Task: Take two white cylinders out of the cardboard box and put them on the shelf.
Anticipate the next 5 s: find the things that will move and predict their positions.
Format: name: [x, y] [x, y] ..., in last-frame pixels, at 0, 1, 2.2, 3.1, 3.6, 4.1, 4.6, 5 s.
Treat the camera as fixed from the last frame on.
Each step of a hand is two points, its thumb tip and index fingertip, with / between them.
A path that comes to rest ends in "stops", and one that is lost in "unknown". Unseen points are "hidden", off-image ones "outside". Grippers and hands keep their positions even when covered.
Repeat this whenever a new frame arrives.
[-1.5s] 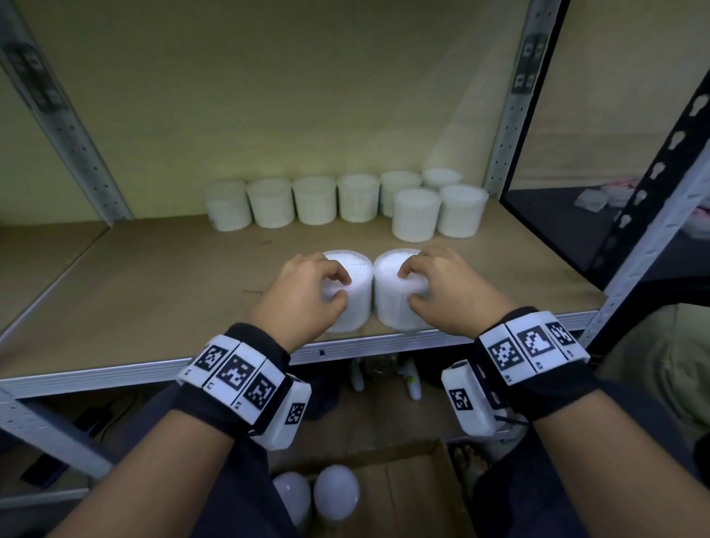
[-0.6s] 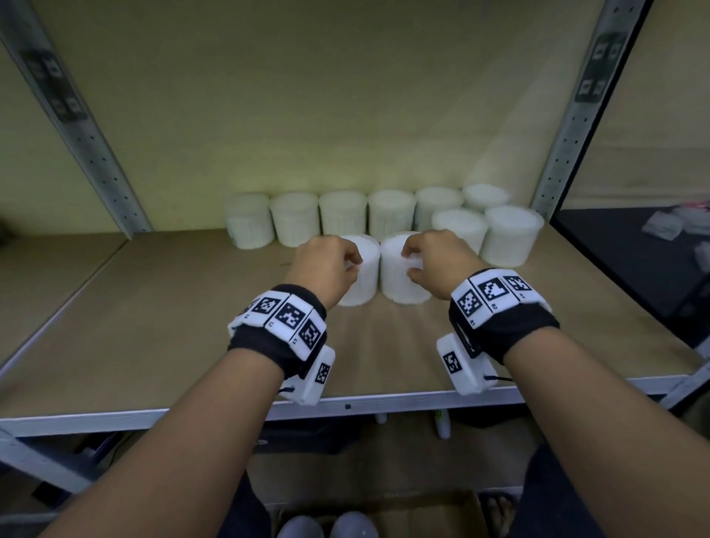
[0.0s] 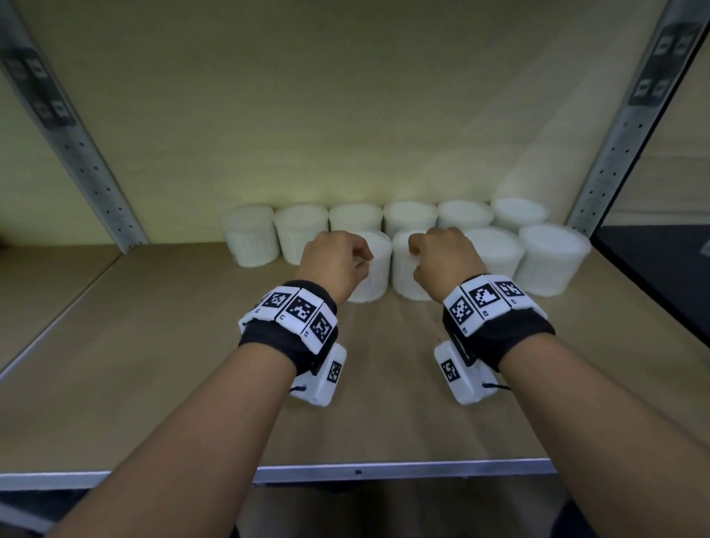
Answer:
white cylindrical tub: outside outside outside outside outside outside outside [285, 445]
white cylindrical tub: outside outside outside outside outside outside outside [373, 425]
left hand: [365, 257]/[370, 252] [324, 395]/[321, 352] outside outside outside/[311, 537] outside/[319, 508] outside/[294, 459] [313, 454]/[289, 393]
right hand: [430, 259]/[416, 251] [399, 382]/[401, 341] outside outside outside outside/[359, 523] outside/[367, 477] [348, 451]/[357, 388]

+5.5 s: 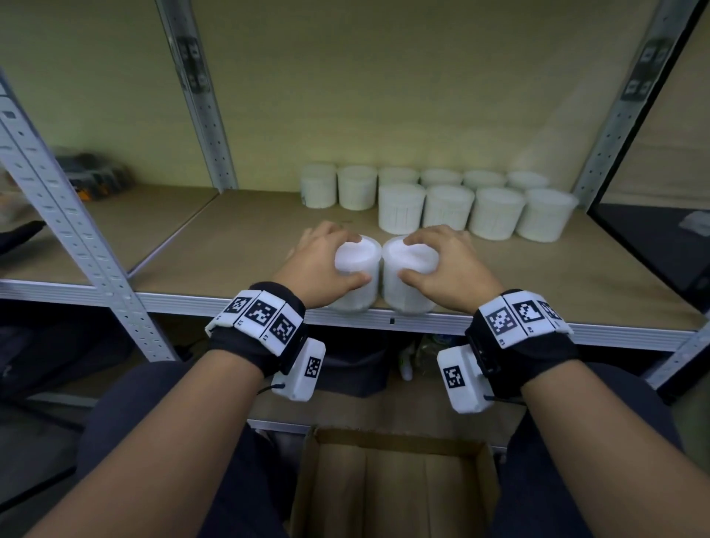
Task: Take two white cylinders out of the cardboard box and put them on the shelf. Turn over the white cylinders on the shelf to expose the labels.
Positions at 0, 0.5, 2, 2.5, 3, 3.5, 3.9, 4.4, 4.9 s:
white cylindrical tub: [355, 273] [351, 271] [317, 206] [317, 206] [306, 202] stops
white cylindrical tub: [409, 274] [402, 270] [351, 205] [351, 203] [359, 201] stops
left hand: [369, 274]/[359, 242] [351, 261]/[355, 249] [311, 197]/[316, 192] [317, 196]/[318, 186] [383, 169]/[380, 155] [491, 165]/[486, 153] [522, 187]/[506, 178] [518, 195]/[503, 184] [517, 194]/[504, 185]
right hand: [401, 272]/[404, 243] [416, 265]/[405, 255] [353, 197]/[351, 193] [355, 195]/[352, 187] [433, 166]/[428, 161] [537, 164]/[538, 159] [551, 179]/[560, 178] [537, 198]/[548, 195] [539, 201]/[547, 196]

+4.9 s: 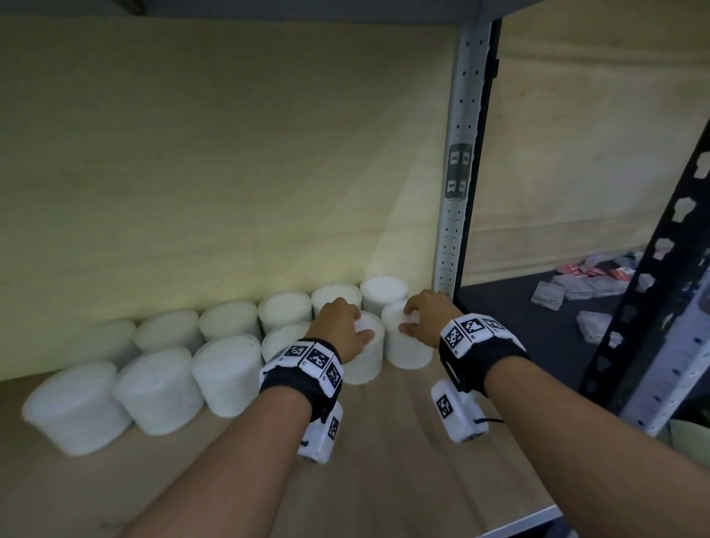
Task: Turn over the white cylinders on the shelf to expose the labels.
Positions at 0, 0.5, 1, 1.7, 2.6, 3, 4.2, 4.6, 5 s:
left hand: [372, 327]/[357, 311] [371, 328]/[356, 312] [371, 329]/[358, 313] [371, 329]/[358, 313] [370, 329]/[357, 313] [370, 330]/[357, 313] [366, 333]/[364, 313] [352, 336]/[369, 317] [374, 328]/[351, 316]
right hand: [398, 327]/[406, 313] [409, 313]/[402, 301] [394, 320]/[416, 306] [396, 316]/[410, 302] [410, 315]/[403, 301] [386, 324]/[412, 307] [405, 330]/[398, 301] stops

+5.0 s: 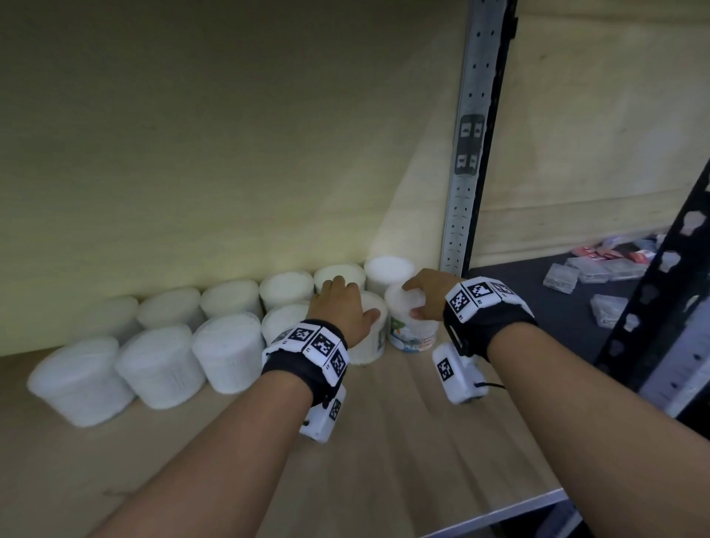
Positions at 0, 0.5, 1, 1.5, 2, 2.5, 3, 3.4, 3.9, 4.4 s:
white cylindrical tub: [366, 331] [362, 332] [365, 331] [362, 332] [364, 332] [364, 330] [373, 351] [390, 394] [412, 446] [413, 456]
white cylindrical tub: [412, 318] [412, 319] [412, 319] [412, 318] [411, 319] [411, 319] [426, 341] [453, 384] [486, 436] [487, 441]
left hand: [376, 308]/[353, 296] [355, 320]/[371, 292] [377, 307]/[353, 292] [375, 293]/[364, 277] [380, 311]/[357, 293] [376, 315]/[361, 292] [388, 337]/[374, 311] [412, 381]/[391, 351] [441, 440]/[413, 400] [446, 446]/[416, 399]
right hand: [408, 312]/[405, 282] [409, 309]/[406, 281] [408, 309]/[406, 281] [409, 310]/[405, 281] [408, 311]/[406, 283] [410, 313]/[408, 284] [418, 332]/[420, 299] [450, 372]/[446, 330] [485, 433]/[473, 378] [483, 436]/[471, 380]

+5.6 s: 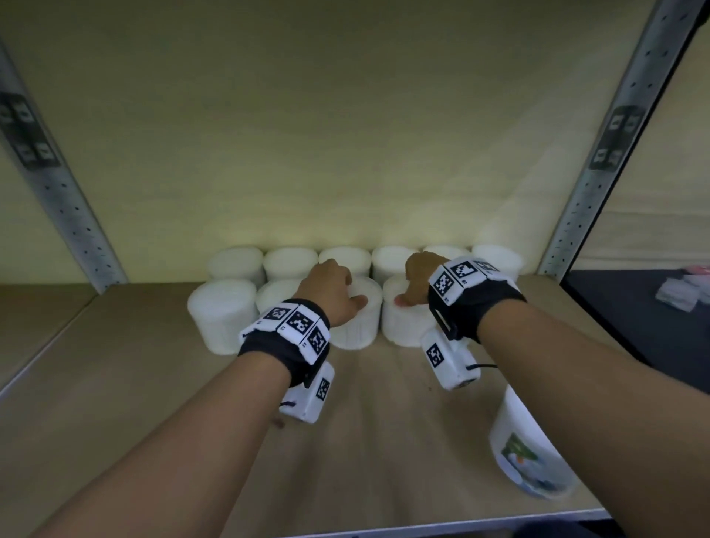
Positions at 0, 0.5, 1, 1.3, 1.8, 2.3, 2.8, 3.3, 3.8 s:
right hand: [396, 294]/[411, 284] [399, 296]/[412, 283] [406, 288]/[405, 269] [395, 289]/[418, 276] [408, 299]/[409, 275] [396, 288]/[419, 272] [404, 300]/[414, 276] [424, 299]/[396, 280] [402, 302]/[407, 275]

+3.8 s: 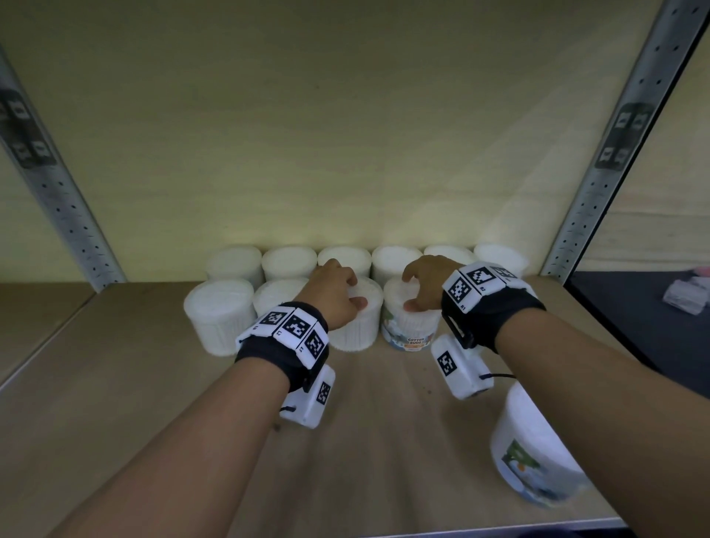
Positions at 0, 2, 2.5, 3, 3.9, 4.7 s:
white cylindrical tub: [356, 316] [357, 316] [358, 316] [358, 316] [352, 365] [364, 460]
white cylindrical tub: [409, 316] hidden hidden [406, 316] [416, 364] [451, 453]
left hand: [365, 297]/[354, 278] [371, 297]/[356, 274] [375, 294]/[351, 277] [371, 301]/[361, 274] [369, 350]/[364, 315] [392, 440]/[381, 389]

